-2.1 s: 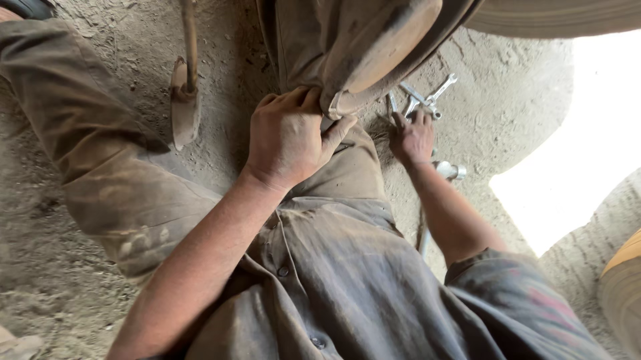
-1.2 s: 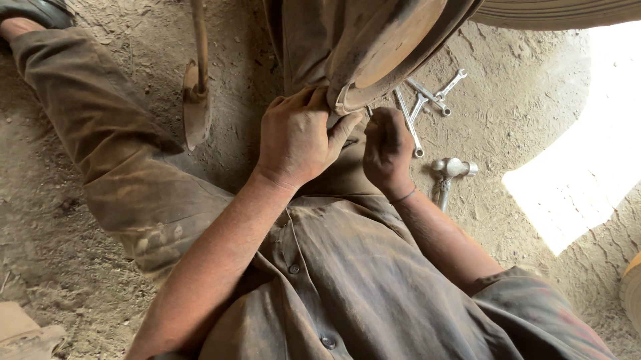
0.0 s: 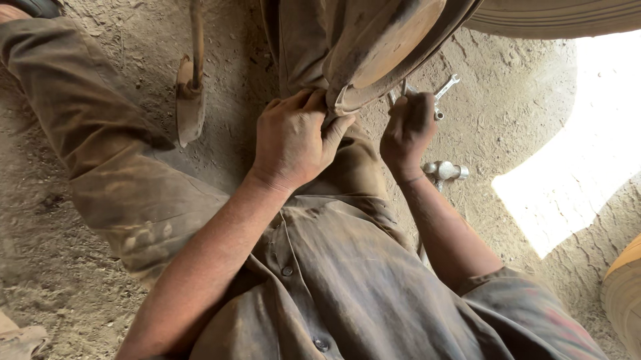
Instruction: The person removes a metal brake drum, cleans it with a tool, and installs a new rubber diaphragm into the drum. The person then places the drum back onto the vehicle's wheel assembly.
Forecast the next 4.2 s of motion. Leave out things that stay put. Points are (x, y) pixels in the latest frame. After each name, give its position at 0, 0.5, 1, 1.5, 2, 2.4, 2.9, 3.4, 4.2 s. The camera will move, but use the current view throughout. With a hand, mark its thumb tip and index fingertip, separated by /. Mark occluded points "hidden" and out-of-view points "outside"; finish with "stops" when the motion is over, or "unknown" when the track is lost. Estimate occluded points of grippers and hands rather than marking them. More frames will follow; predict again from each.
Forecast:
green-handled screwdriver: (407, 118) (409, 115) (413, 114) (417, 113) (421, 112) (432, 113) (409, 123) (423, 115) (425, 125)
left hand: (354, 112)/(332, 105) (355, 116)/(335, 112) (354, 114)/(335, 112) (357, 116)/(337, 116) (361, 114)/(346, 112) (372, 117)/(360, 116) (370, 116)/(357, 111) (366, 116)/(355, 113) (357, 118)/(346, 132)
right hand: (401, 103)/(399, 112) (405, 98)/(405, 100) (385, 118)/(384, 125) (400, 102)/(397, 106) (417, 97)/(417, 102) (426, 92)/(424, 93) (403, 103)/(401, 90) (422, 94)/(419, 75) (414, 99)/(406, 101)

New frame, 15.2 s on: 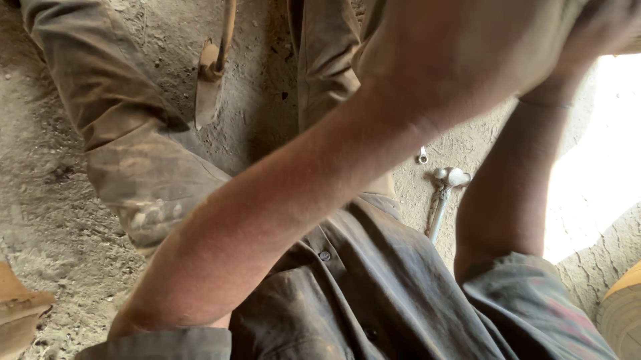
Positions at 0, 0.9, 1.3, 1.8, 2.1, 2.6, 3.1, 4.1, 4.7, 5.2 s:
metal band clamp ring: hidden (286, 167) (267, 166) stops
green-handled screwdriver: hidden hidden (395, 186) (414, 173) (427, 169) (420, 101) (472, 65) (434, 81) (484, 82) (413, 125)
left hand: (484, 53)/(470, 60) (277, 157)/(277, 146) (268, 134)/(266, 127) stops
right hand: outside (401, 130)/(396, 128) (380, 153)/(384, 147) (422, 129)/(416, 132) (410, 144)/(396, 154) (414, 75)/(398, 95) (451, 49)/(428, 82) (517, 11)/(470, 50) (486, 60)/(466, 74) (405, 107)/(399, 121)

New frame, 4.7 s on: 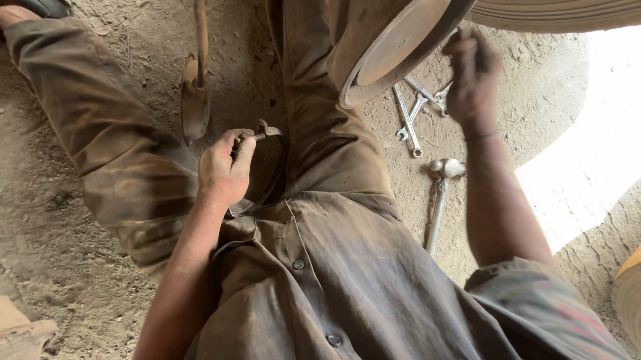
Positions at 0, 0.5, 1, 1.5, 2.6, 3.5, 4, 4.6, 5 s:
green-handled screwdriver: (467, 68) (399, 118) (476, 65) (411, 110) (475, 82) (361, 144) (356, 151) (299, 170) (320, 153)
right hand: (466, 46)/(448, 62) (390, 101)/(386, 116) (479, 43)/(461, 66) (411, 81)/(408, 97) (442, 57)/(441, 90) (363, 118)/(358, 139) (363, 120)/(351, 142) (336, 120)/(326, 144) (343, 118)/(328, 143)

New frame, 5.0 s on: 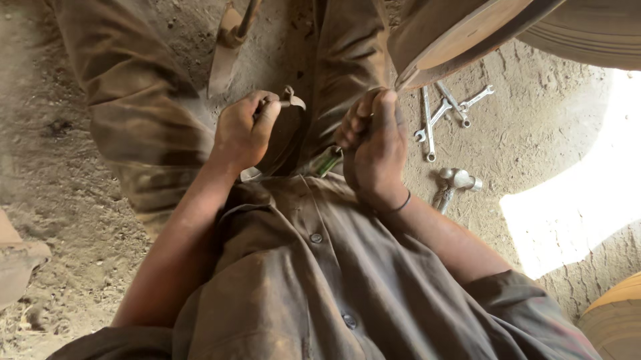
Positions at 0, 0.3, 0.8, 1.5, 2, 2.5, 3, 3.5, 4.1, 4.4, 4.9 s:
metal band clamp ring: (274, 136) (269, 137) (273, 138) (271, 138) (275, 124) (286, 126) (293, 148) hidden hidden hidden hidden
green-handled screwdriver: (356, 132) (403, 131) (478, 99) (436, 132) (395, 141) (364, 136) (366, 136) (349, 146) (342, 95) (336, 91) (333, 89)
round metal brake chamber cover with hose: (225, 50) (225, 50) (225, 50) (225, 50) (225, 50) (225, 50) (218, 61) (296, 116) (296, 151) (298, 149) (286, 154)
left hand: (273, 106)/(273, 104) (267, 105)/(266, 102) (270, 102)/(268, 98) (270, 104)/(267, 99) (260, 97)/(267, 88) (290, 114)/(286, 101) (219, 67)/(200, 66) (320, 167)/(307, 145) (242, 101)/(252, 102) (229, 130)/(245, 139) (193, 146)/(200, 140)
right hand: (391, 98)/(365, 123) (426, 93)/(412, 116) (479, 77)/(457, 93) (422, 106)/(422, 126) (376, 129)/(377, 133) (344, 135)/(351, 129) (350, 137)/(357, 131) (343, 116)/(334, 103) (320, 93)/(292, 99) (319, 93)/(293, 102) (323, 97)/(284, 97)

